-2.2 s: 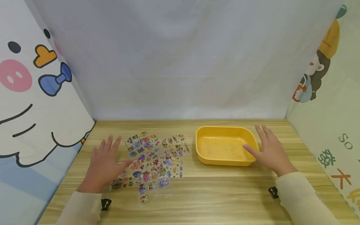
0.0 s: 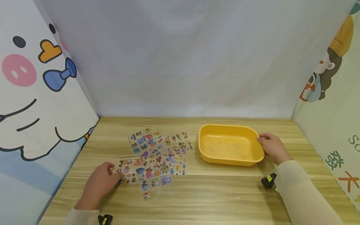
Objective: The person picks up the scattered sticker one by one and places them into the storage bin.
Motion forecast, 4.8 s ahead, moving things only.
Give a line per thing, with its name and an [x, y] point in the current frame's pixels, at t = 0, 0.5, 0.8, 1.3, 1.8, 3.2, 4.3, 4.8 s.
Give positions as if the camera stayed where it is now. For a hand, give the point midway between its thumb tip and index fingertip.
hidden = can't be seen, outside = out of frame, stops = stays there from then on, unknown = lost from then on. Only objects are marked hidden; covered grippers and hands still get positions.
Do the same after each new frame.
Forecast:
clear sticker sheet with pink and blue cartoons: [132, 170] [131, 170] [131, 170] [131, 170] [130, 170] [129, 160] [151, 151] [171, 145]
left hand: [120, 166] [119, 168] [120, 172] [121, 177] [120, 177] [123, 162] [142, 153] [161, 146]

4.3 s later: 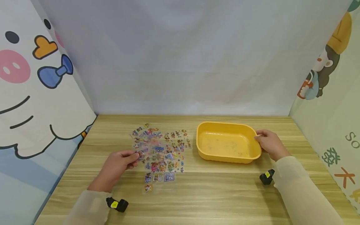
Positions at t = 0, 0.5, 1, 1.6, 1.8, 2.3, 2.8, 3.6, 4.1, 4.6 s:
clear sticker sheet with pink and blue cartoons: [150, 149] [169, 143] [194, 141] [215, 135] [220, 133] [217, 142] [228, 147] stops
left hand: [140, 151] [159, 143] [184, 143] [205, 137] [209, 135] [208, 145] [200, 146] [160, 131] [144, 126] [137, 128]

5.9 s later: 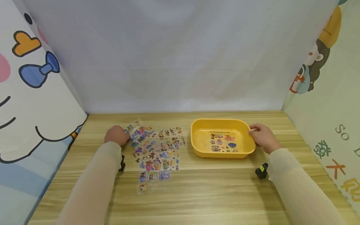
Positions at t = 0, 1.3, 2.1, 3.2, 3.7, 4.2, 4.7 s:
clear sticker sheet with blue-gray cartoons: [137, 133] [139, 129] [156, 123] [192, 129] [204, 126] [216, 128] [216, 133]
left hand: [127, 137] [132, 132] [148, 131] [180, 135] [192, 134] [203, 133] [205, 138]

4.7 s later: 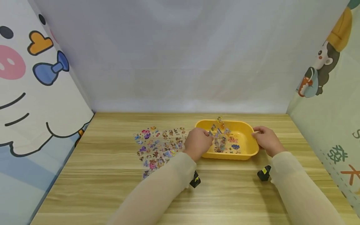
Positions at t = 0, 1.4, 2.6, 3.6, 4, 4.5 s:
clear sticker sheet with blue-gray cartoons: [220, 134] [227, 145] stops
left hand: [208, 139] [193, 135] [142, 129] [137, 134] [137, 139] [137, 139]

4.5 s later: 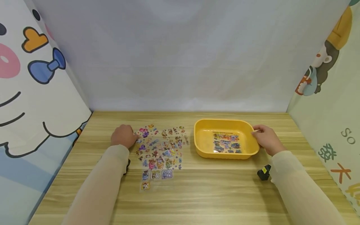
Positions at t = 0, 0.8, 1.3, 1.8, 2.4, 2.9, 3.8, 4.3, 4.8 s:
clear sticker sheet with pink and purple ponies: [148, 137] [148, 136] [147, 134] [144, 128] [142, 123] [149, 122] [168, 123] [187, 126] [208, 127]
left hand: [137, 138] [137, 133] [137, 132] [136, 132] [138, 129] [144, 128] [163, 130] [179, 134] [198, 135]

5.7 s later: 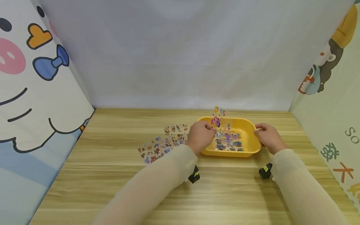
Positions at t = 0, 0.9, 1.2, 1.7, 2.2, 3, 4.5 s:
clear sticker sheet with pink and purple ponies: [222, 125] [230, 141] stops
left hand: [211, 131] [211, 141] [206, 140] [198, 134] [176, 132] [144, 136] [142, 150]

